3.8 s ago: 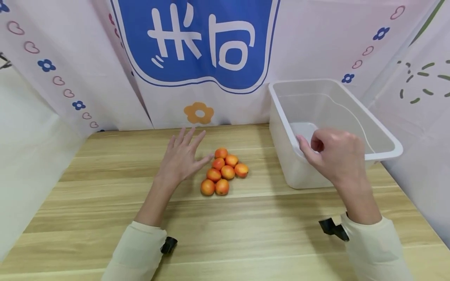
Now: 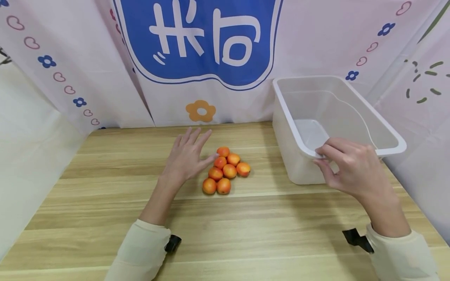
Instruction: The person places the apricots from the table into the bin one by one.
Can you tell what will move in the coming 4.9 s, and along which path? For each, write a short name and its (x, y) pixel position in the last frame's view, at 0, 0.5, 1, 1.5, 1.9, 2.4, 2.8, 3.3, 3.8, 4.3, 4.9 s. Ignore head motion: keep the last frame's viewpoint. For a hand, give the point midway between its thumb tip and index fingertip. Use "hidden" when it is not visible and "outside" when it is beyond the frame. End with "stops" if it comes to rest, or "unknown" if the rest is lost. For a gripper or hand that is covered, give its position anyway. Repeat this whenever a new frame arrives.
orange apricot: (223, 151) (223, 151) (223, 151) (223, 151) (224, 151) (224, 151) (224, 148) (237, 135) (264, 121) (279, 117) (285, 116)

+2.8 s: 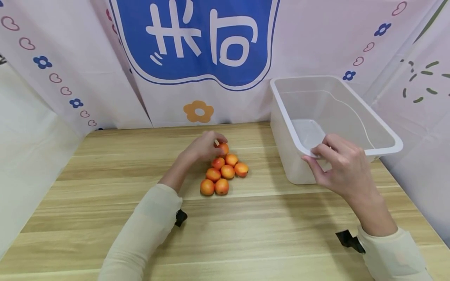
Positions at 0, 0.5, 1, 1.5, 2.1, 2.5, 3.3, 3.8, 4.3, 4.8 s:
orange apricot: (222, 148) (235, 135) (261, 121) (276, 117) (283, 116) (285, 115) (289, 113) (297, 113) (312, 116) (317, 116)
left hand: (219, 147) (230, 134) (256, 121) (270, 117) (277, 114) (278, 113) (283, 111) (292, 111) (307, 113) (312, 113)

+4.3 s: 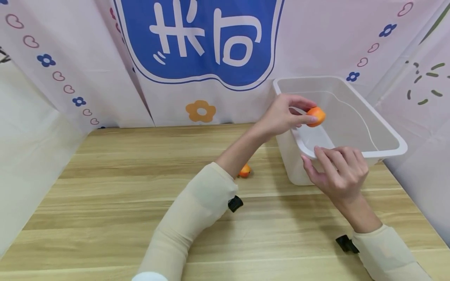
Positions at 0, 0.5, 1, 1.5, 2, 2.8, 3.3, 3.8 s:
left hand: (311, 113) (316, 114) (316, 116) (311, 117) (301, 113) (269, 114) (259, 117) (243, 126)

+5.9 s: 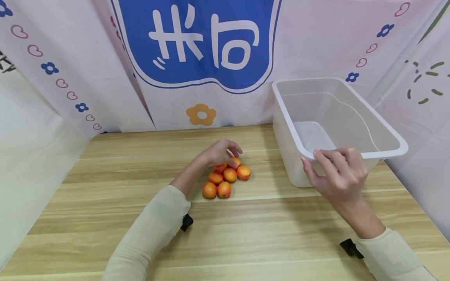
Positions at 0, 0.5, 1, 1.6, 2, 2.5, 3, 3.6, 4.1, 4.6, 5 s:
orange apricot: (235, 162) (235, 162) (235, 162) (235, 162) (236, 158) (244, 150) (252, 136) (266, 121) (277, 116) (293, 112) (302, 113)
left hand: (233, 160) (234, 160) (234, 160) (233, 158) (234, 154) (240, 146) (246, 132) (259, 116) (270, 111) (285, 107) (294, 108)

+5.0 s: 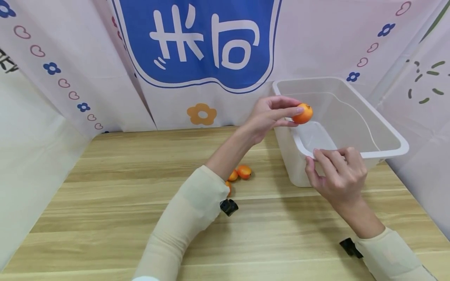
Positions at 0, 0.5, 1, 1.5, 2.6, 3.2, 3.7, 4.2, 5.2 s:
orange apricot: (302, 113) (310, 116) (322, 114) (333, 115) hidden hidden hidden hidden hidden
left hand: (294, 108) (302, 110) (315, 109) (327, 110) (325, 108) (308, 107) (276, 120) (261, 142) (246, 163)

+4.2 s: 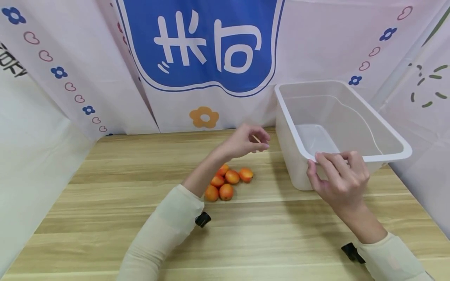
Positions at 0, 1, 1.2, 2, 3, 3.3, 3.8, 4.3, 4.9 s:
orange apricot: (246, 175) (246, 175) (246, 175) (247, 174) (250, 160) (252, 155) (257, 147) (262, 141) (267, 128)
left hand: (263, 145) (248, 166) (247, 169) (246, 171) (249, 158) (251, 154) (254, 145) (258, 138) (262, 126)

